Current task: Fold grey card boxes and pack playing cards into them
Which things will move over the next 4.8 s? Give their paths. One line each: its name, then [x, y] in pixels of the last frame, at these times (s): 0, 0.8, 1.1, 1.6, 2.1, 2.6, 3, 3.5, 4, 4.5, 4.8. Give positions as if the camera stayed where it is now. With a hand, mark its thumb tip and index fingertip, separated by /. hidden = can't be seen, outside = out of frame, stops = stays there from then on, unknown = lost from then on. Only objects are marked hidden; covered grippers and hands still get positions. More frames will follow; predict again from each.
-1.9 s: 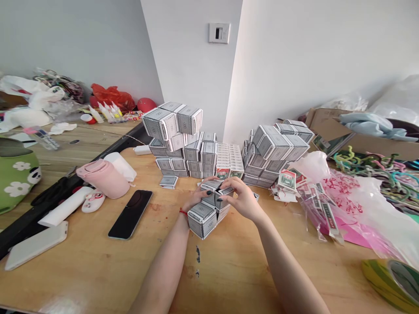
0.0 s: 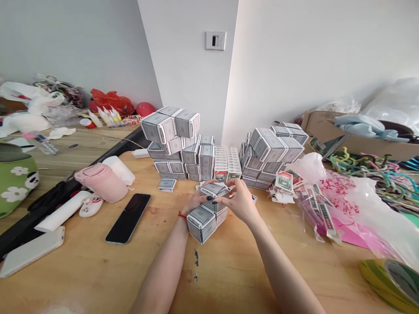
L-shaped block of folded grey playing-card boxes: [207, 214] [215, 191] [218, 180] [214, 179] [217, 179] [223, 182] [229, 183] [231, 185] [226, 183] [226, 183] [221, 180]
left hand: [213, 199]/[217, 182] [215, 204]/[212, 175] [209, 172]/[209, 173] [214, 174]/[215, 172] [217, 172]/[212, 163] [223, 176]/[213, 164] [232, 184]/[219, 167] [235, 186]/[223, 168] [220, 174]/[222, 171] [214, 171]/[225, 170] [214, 171]/[217, 166]
right hand: [216, 198]/[226, 186] [223, 197]/[220, 177] [223, 200]/[215, 186] [225, 195]/[225, 181] [228, 188]/[229, 174] [235, 187]/[236, 173] [242, 184]/[240, 180] [244, 185]/[239, 187] [246, 184]/[240, 182] [251, 185]/[245, 188] [234, 192]/[241, 186]

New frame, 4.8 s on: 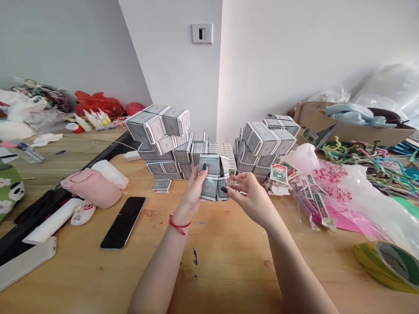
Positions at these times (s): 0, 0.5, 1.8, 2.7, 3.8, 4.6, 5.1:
right hand: [227, 189]/[235, 183] [227, 186]/[229, 182] [224, 183]/[228, 171] [220, 186]/[218, 172] [220, 186]/[215, 178] [220, 187]/[216, 168] [221, 204]/[222, 182]

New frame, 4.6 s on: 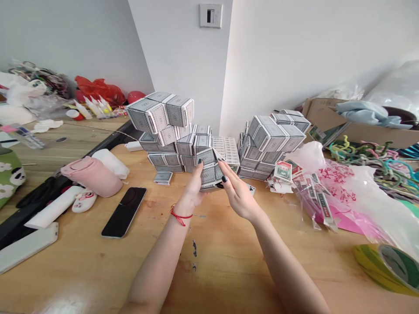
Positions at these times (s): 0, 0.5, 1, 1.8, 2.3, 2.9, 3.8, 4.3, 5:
L-shaped block of folded grey playing-card boxes: [210, 170] [216, 176] [218, 179] [220, 182] [220, 181] [214, 175] stops
left hand: [204, 163]/[213, 164] [211, 166]/[213, 164] [215, 169]/[215, 164] [216, 172]/[215, 169] [215, 171]/[214, 168] [210, 166]/[211, 167] [210, 165]/[213, 169] [210, 165]/[212, 169] [211, 169]/[220, 174]
right hand: [223, 181]/[219, 162] [224, 198]/[226, 176] [222, 202]/[229, 185] [222, 203]/[233, 190] [223, 202]/[231, 188] [221, 198]/[224, 178] [221, 197]/[225, 177] [222, 197]/[224, 178] [225, 187]/[227, 171]

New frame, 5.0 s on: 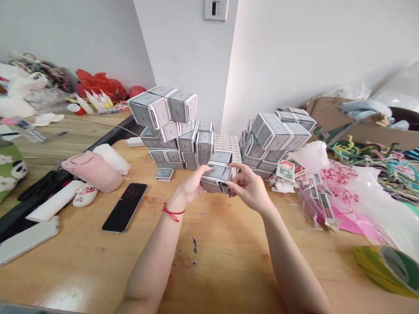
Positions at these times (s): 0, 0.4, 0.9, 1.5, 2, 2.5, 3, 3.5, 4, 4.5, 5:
L-shaped block of folded grey playing-card boxes: [219, 174] [223, 185] [212, 188] [208, 197] [205, 201] [205, 201] [206, 201] [207, 198] [217, 208] [223, 203] [220, 192]
left hand: [213, 167]/[222, 172] [227, 198]/[223, 164] [216, 196]/[213, 172] [213, 192]/[213, 172] [210, 192]/[211, 174] [207, 184]/[212, 170] [209, 182]/[213, 169] [212, 189]/[210, 170] [219, 205]/[220, 173] [220, 186]/[228, 166] [223, 184]/[229, 160]
right hand: [227, 184]/[229, 169] [240, 167]/[239, 171] [229, 191]/[229, 166] [223, 192]/[224, 169] [224, 190]/[218, 177] [224, 188]/[220, 179] [221, 187]/[218, 181] [221, 189]/[220, 176] [240, 183]/[235, 165] [230, 187]/[223, 176] [230, 184]/[227, 162]

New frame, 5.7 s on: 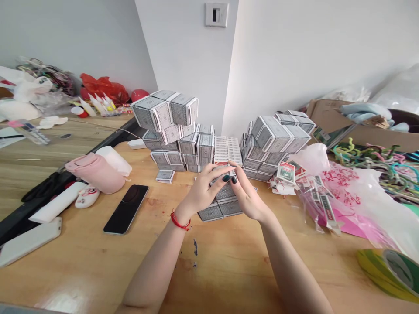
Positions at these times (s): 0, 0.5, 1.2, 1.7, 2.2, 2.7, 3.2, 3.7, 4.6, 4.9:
L-shaped block of folded grey playing-card boxes: [221, 197] [227, 197] [234, 183] [231, 183] [221, 181] [218, 184] [218, 183] [221, 170] [224, 185] [225, 204]
left hand: [225, 180]/[234, 168] [230, 184]/[233, 167] [224, 185]/[223, 163] [220, 173]/[221, 170] [218, 172]/[204, 159] [211, 168]/[199, 166] [198, 159]/[203, 158] [207, 164]/[213, 163] [207, 171]/[207, 171] [210, 188]/[212, 189]
right hand: [232, 180]/[226, 165] [240, 172]/[233, 166] [261, 165]/[255, 158] [242, 169]/[251, 164] [241, 170]/[244, 165] [232, 176]/[231, 168] [237, 172]/[229, 172] [241, 168]/[235, 168] [227, 178]/[228, 174] [229, 196]/[232, 192]

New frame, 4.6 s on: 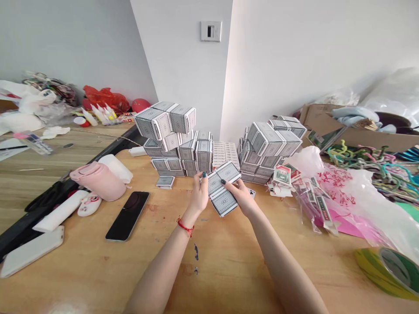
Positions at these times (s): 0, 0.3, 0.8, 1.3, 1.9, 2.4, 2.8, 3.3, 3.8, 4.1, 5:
L-shaped block of folded grey playing-card boxes: [223, 188] [224, 207] [223, 199] [218, 202] [222, 208] [226, 218] [225, 217] [225, 217] [216, 222] [224, 235] [222, 229]
left hand: [206, 175]/[206, 176] [209, 192]/[211, 192] [209, 199]/[212, 189] [203, 197]/[206, 190] [206, 196]/[208, 200] [210, 205]/[209, 194] [210, 198]/[211, 195] [215, 201]/[213, 195] [207, 194]/[210, 193] [220, 207]/[224, 204] [219, 203]/[220, 195]
right hand: [225, 182]/[226, 178] [228, 199]/[231, 195] [240, 199]/[245, 187] [234, 205]/[236, 201] [242, 208]/[231, 194] [236, 202]/[233, 204] [233, 201]/[231, 205] [228, 205]/[230, 205] [236, 203]/[229, 204] [227, 209]/[222, 207] [230, 202]/[223, 206]

